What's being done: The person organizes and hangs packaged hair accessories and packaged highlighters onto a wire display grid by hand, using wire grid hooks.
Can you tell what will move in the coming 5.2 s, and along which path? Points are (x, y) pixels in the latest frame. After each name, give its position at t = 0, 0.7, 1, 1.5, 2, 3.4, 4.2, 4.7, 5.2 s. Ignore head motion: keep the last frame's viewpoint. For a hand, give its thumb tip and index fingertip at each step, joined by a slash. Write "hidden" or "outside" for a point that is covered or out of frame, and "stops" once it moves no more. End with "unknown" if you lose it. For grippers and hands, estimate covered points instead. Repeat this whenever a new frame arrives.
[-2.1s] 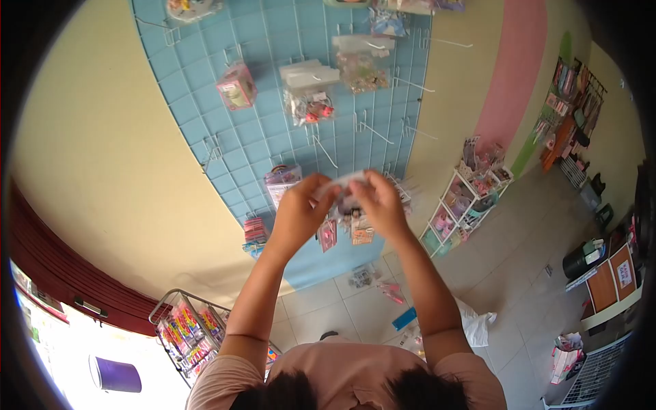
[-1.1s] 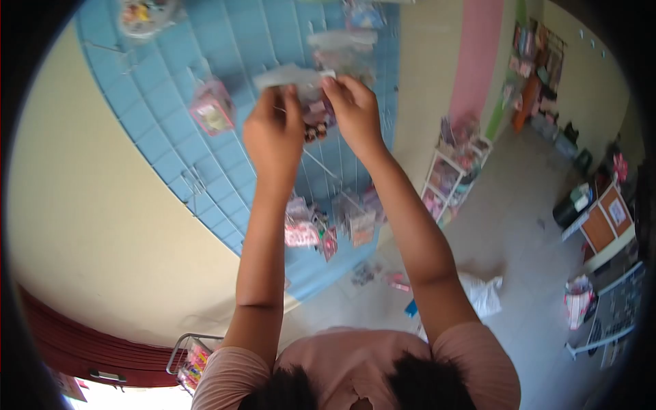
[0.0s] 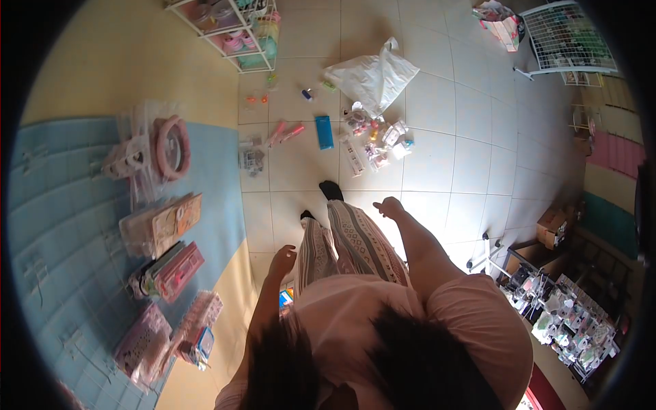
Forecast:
bunch of small clear accessory packets: (252, 157) (252, 157) (252, 157) (250, 168) (251, 164) (261, 151) (266, 206) (250, 320) (276, 369)
small packet of pink hair clips: hidden hidden hidden hidden hidden hidden (296, 147) (162, 292) (132, 392)
left hand: (296, 255)/(293, 249) (260, 179)/(251, 186) (242, 170)/(249, 177) (251, 171)/(249, 173) (250, 163)/(253, 160) (263, 156)/(260, 147) (272, 224)/(259, 180) (257, 330)/(244, 302) (281, 372)/(265, 358)
right hand: (372, 204)/(381, 214) (273, 146)/(273, 139) (249, 160)/(241, 145) (261, 172)/(249, 165) (260, 162)/(251, 159) (271, 134)/(271, 134) (326, 128)/(322, 125) (182, 275)/(140, 241) (115, 383)/(117, 373)

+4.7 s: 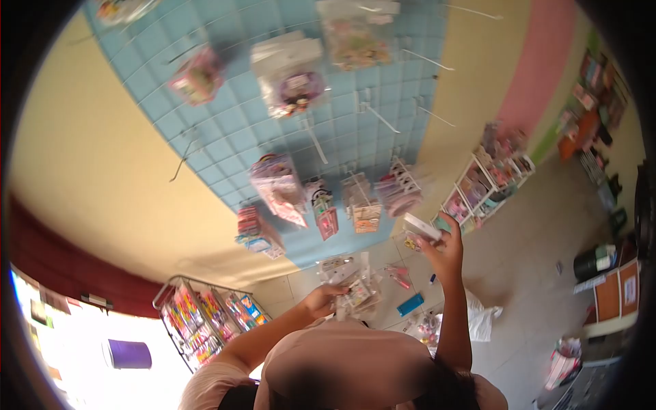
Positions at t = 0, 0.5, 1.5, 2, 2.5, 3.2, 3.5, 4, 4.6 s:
bunch of small clear accessory packets: (351, 285) (273, 311) (264, 262) (280, 258) (338, 242) (405, 218) (410, 216) (429, 196) (424, 182)
small packet of pink hair clips: (419, 232) (330, 186) (352, 194) (343, 256) (428, 147) (448, 139) (426, 122) (422, 118) (422, 118)
left hand: (347, 291)/(359, 279) (286, 318)/(292, 302) (293, 282)/(300, 268) (299, 280)/(310, 274) (333, 271)/(341, 261) (373, 261)/(374, 250) (373, 261)/(373, 250) (389, 248)/(390, 236) (397, 222)/(400, 216)
right hand: (421, 241)/(436, 220) (340, 172)/(337, 175) (363, 166)/(345, 167) (354, 249)/(351, 244) (445, 140)/(443, 139) (457, 131)/(454, 131) (433, 116)/(434, 117) (407, 226)/(406, 216) (416, 223)/(427, 212)

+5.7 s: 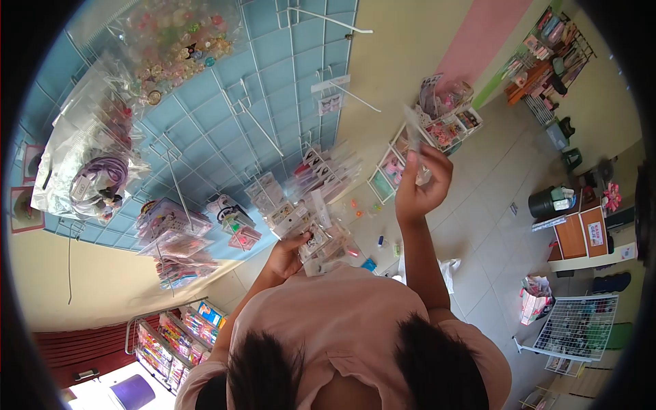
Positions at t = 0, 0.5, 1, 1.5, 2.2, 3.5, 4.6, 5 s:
bunch of small clear accessory packets: (318, 236) (316, 238) (312, 233) (322, 229) (323, 225) (324, 228) (331, 239) (331, 241)
small clear hair clip packet: (415, 143) (372, 120) (331, 100) (331, 100) (331, 100) (331, 100) hidden hidden
small packet of dark hair clips: hidden hidden hidden hidden (342, 229) (382, 134) (332, 102) (332, 102)
small packet of cartoon hair clips: hidden hidden hidden hidden (305, 203) (300, 210) (328, 192) (328, 201)
left hand: (308, 235)/(315, 220) (306, 237)/(312, 222) (311, 236)/(316, 221) (313, 234)/(324, 221) (303, 219)/(310, 210) (304, 225)/(306, 214) (323, 236)/(315, 207) (314, 229)/(310, 211)
right hand: (412, 154)/(423, 155) (375, 143)/(376, 139) (314, 217)/(324, 190) (325, 227)/(342, 197) (343, 212)/(357, 203) (386, 132)/(394, 116) (340, 210)/(347, 185) (343, 209)/(343, 197)

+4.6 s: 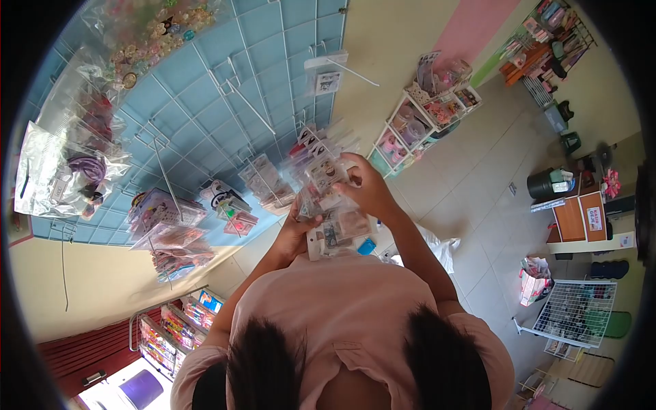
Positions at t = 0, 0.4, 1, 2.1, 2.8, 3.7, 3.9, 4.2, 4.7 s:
bunch of small clear accessory packets: (330, 220) (330, 223) hidden (325, 218) (323, 217) (327, 219) (323, 220) (319, 219) (311, 212)
small packet of cartoon hair clips: (325, 172) (325, 181) (352, 157) (369, 110) (333, 78) (326, 79) (326, 79) (326, 79) hidden
small packet of red and pink hair clips: hidden hidden hidden (308, 199) (306, 199) (369, 127) (371, 114) (354, 106) (329, 81)
small packet of peach hair clips: (353, 222) (351, 225) hidden (342, 227) (341, 223) (344, 222) (340, 222) (336, 223) (333, 208)
small packet of blue hair clips: hidden hidden hidden hidden hidden (308, 206) (304, 207) (300, 207) (296, 201)
right hand: (338, 190)/(344, 164) (341, 189)/(341, 177) (375, 171)/(370, 142) (385, 83)/(390, 61) (345, 64)/(350, 49) (390, 117)/(386, 114) (394, 96)/(387, 98) (376, 88)/(371, 90) (341, 203)/(350, 167)

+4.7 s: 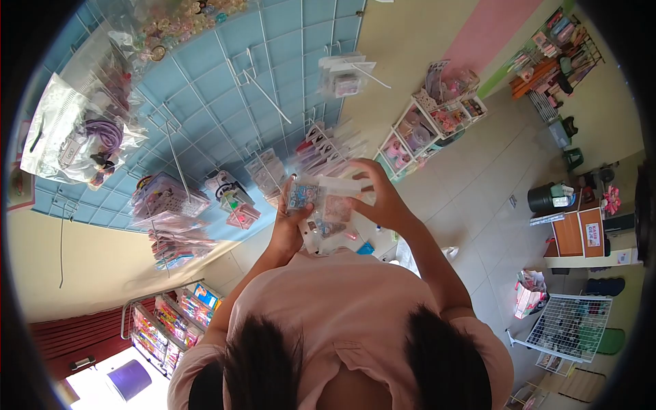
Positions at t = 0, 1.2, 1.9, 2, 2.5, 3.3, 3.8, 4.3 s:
bunch of small clear accessory packets: (316, 208) (312, 212) (312, 211) (313, 210) (307, 196) stops
small packet of peach hair clips: (339, 203) (395, 108) (386, 98) (373, 94) (343, 80) (343, 80) (343, 80) hidden
small packet of grey-blue hair clips: hidden (326, 226) (326, 224) (327, 223) (325, 205) (393, 112) (386, 110) (345, 82)
left hand: (312, 208)/(294, 178) (311, 210)/(295, 181) (311, 208)/(295, 178) (312, 208)/(297, 177) (304, 193)/(286, 167) (301, 200)/(288, 176) (299, 203)/(286, 178) (304, 200)/(289, 176)
right hand: (347, 200)/(358, 165) (394, 123)/(387, 102) (389, 122)/(383, 99) (372, 113)/(371, 90) (333, 206)/(343, 180) (395, 133)/(395, 133) (389, 132)/(390, 130) (337, 150)/(345, 136)

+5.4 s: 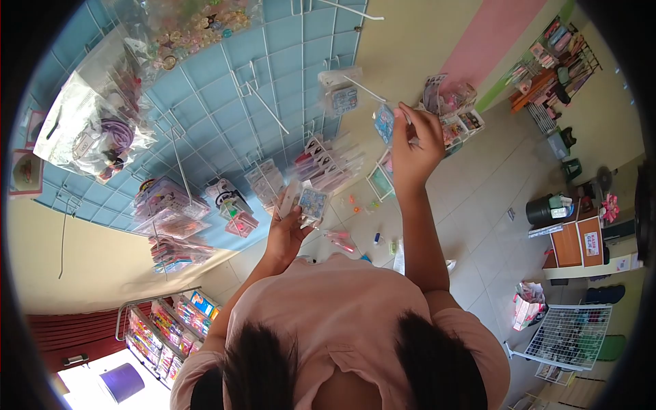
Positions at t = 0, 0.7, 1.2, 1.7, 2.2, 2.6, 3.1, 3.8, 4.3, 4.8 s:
small packet of blue hair clips: (387, 123) (351, 100) (344, 97) (344, 97) (344, 97) (344, 97) hidden hidden hidden hidden
small packet of grey hair clips: (313, 203) (309, 203) (316, 198) (404, 132) (377, 125) (378, 124) (348, 98) (348, 98) hidden hidden
small packet of pink and yellow hair clips: hidden hidden hidden (301, 206) (298, 207) (300, 206) (314, 192) (385, 124) (347, 93) (360, 108)
left hand: (299, 209)/(292, 188) (295, 210)/(290, 191) (301, 208)/(294, 186) (290, 204)/(298, 191) (287, 206)/(294, 192) (288, 205)/(297, 192) (302, 186)/(311, 173) (319, 122)/(315, 104) (341, 114)/(316, 87) (380, 146)/(341, 100)
right hand: (400, 113)/(404, 106) (354, 121)/(361, 99) (319, 207)/(325, 192) (399, 152)/(405, 146) (382, 147)/(379, 137) (378, 146)/(379, 136) (348, 163)/(347, 142) (392, 119)/(392, 120) (375, 89)/(375, 83) (410, 96)/(382, 84)

